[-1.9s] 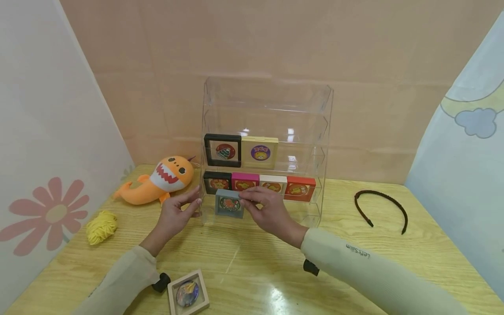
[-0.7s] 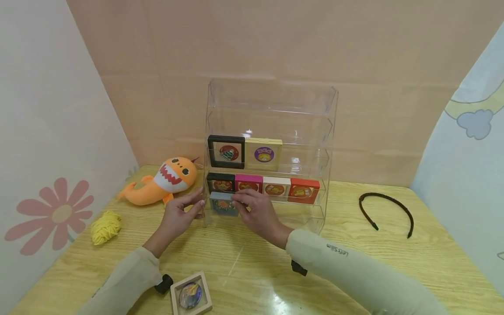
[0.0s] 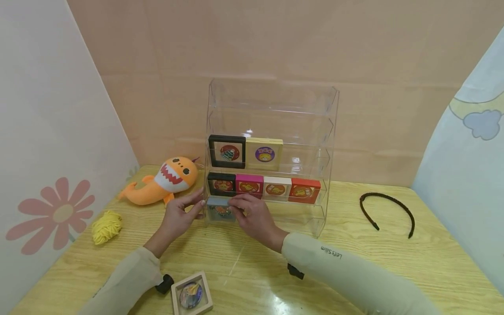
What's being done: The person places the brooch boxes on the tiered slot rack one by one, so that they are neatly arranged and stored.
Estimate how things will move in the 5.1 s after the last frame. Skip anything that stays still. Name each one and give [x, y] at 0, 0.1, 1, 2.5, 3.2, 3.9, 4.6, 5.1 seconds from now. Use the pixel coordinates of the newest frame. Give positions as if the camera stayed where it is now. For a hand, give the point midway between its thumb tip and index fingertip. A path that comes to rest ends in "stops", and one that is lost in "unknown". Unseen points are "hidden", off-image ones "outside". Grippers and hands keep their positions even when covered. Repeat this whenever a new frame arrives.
right hand: [231, 209] [231, 210] [230, 211] [228, 210] [209, 245] [203, 269] [202, 277] [201, 281]

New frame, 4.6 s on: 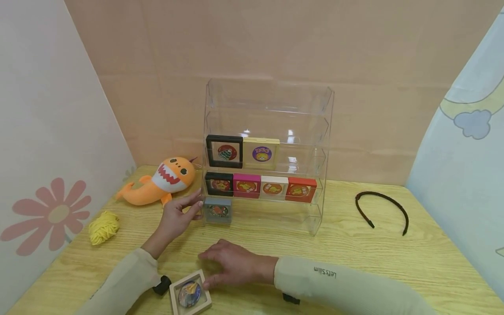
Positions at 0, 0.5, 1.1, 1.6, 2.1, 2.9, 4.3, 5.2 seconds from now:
beige brooch box: [191, 294] [191, 294] [192, 293] [195, 289] [202, 284] [232, 240] [251, 204] [246, 208]
right hand: [201, 275] [199, 280] [201, 286] [205, 277] [211, 270] [245, 234] [263, 202] [258, 207]

